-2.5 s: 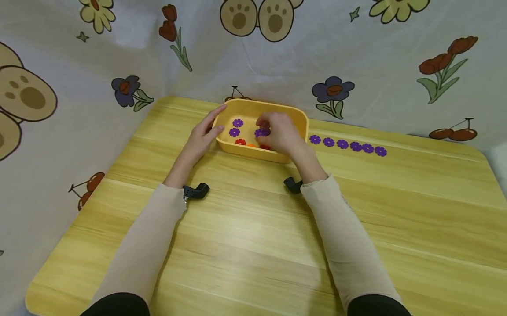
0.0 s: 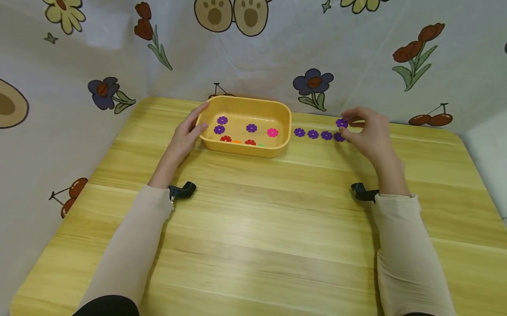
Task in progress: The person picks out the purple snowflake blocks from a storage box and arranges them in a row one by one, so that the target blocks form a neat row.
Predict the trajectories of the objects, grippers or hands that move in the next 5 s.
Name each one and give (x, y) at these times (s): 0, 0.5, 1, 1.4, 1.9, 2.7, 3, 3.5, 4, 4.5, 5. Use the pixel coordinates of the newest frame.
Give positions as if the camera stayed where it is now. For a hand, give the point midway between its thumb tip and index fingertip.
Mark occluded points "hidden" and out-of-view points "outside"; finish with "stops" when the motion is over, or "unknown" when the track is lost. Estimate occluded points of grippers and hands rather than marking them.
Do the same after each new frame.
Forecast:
purple snowflake block: (342, 123) (344, 125) (360, 124) (376, 131) (377, 141) hidden hidden (375, 144) stops
right hand: (345, 121) (348, 124) (364, 121) (380, 128) (381, 139) (351, 122) (331, 116) (291, 109) (263, 105) (247, 115) (250, 126)

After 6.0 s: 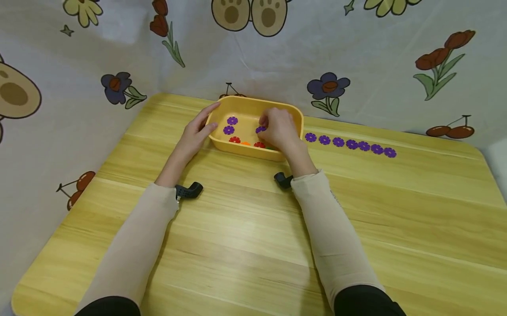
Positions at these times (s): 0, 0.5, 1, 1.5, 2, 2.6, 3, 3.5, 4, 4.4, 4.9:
purple snowflake block: (261, 130) (256, 125) (270, 118) (300, 117) (334, 124) (372, 130) (393, 134) (410, 146) (409, 153) stops
right hand: (263, 129) (258, 125) (272, 119) (302, 117) (336, 123) (373, 129) (394, 133) (413, 145) (410, 152) (412, 146) (403, 138)

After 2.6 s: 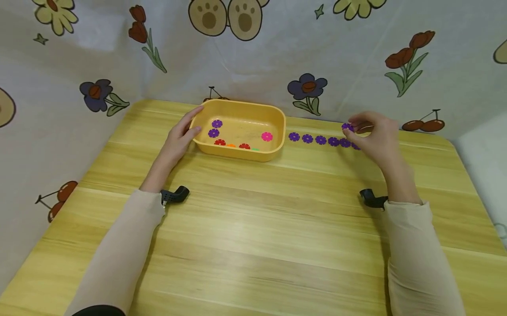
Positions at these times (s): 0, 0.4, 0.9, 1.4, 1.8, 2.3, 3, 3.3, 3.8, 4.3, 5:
purple snowflake block: (348, 127) (368, 130) (384, 141) (385, 147) stops
right hand: (350, 126) (371, 129) (389, 140) (387, 147) (388, 141) (379, 134) (356, 127) (337, 120) (288, 112) (254, 117) (221, 127)

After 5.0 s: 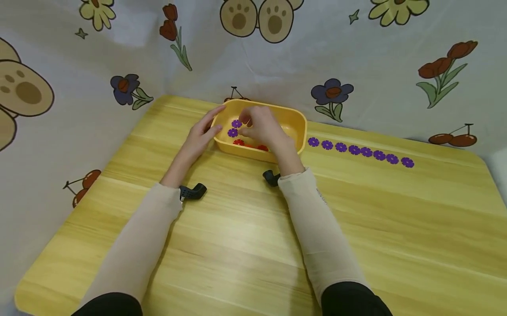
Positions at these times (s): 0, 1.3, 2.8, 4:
purple snowflake block: (233, 133) (233, 133) (276, 124) (367, 133)
right hand: (242, 127) (235, 135) (277, 126) (370, 133)

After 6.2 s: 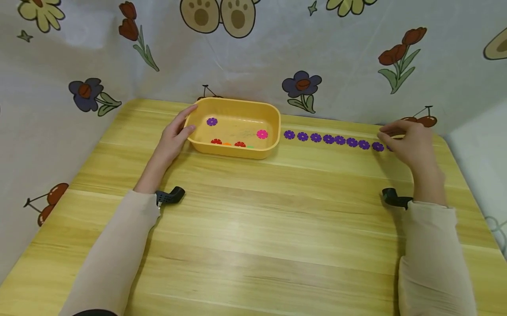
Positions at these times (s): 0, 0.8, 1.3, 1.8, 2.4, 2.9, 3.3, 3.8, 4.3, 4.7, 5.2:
purple snowflake block: (212, 122) (212, 122) (212, 122) (212, 122) (212, 122) (212, 122) (212, 122) (211, 128) (213, 133) stops
right hand: (384, 133) (359, 121) (326, 112) (294, 107) (254, 108) (229, 118) (216, 124) (213, 132) stops

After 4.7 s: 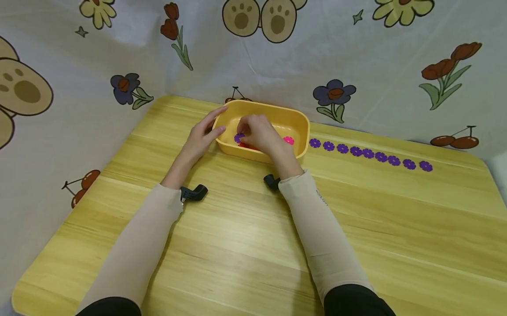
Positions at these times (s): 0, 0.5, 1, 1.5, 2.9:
purple snowflake block: (239, 138) (240, 137) (242, 134) (254, 123) (321, 128)
right hand: (242, 137) (241, 137) (242, 132) (254, 122) (322, 127)

